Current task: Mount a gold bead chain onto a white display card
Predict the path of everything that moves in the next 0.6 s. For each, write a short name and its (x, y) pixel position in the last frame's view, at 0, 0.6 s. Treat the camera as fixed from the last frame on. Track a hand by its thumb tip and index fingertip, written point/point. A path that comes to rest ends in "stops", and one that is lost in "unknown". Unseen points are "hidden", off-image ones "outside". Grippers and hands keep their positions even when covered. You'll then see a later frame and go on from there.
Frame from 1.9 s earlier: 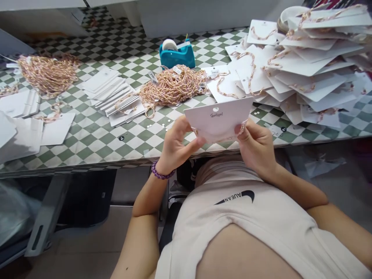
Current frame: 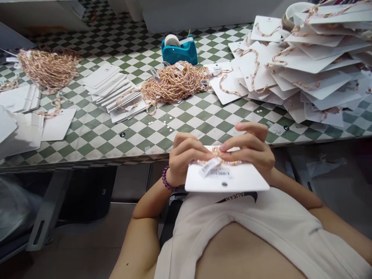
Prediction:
white display card: (227, 174) (214, 127)
gold bead chain: (220, 160) (214, 142)
left hand: (213, 164)/(212, 158) (194, 131)/(205, 125)
right hand: (227, 158)/(218, 160) (243, 138)/(212, 131)

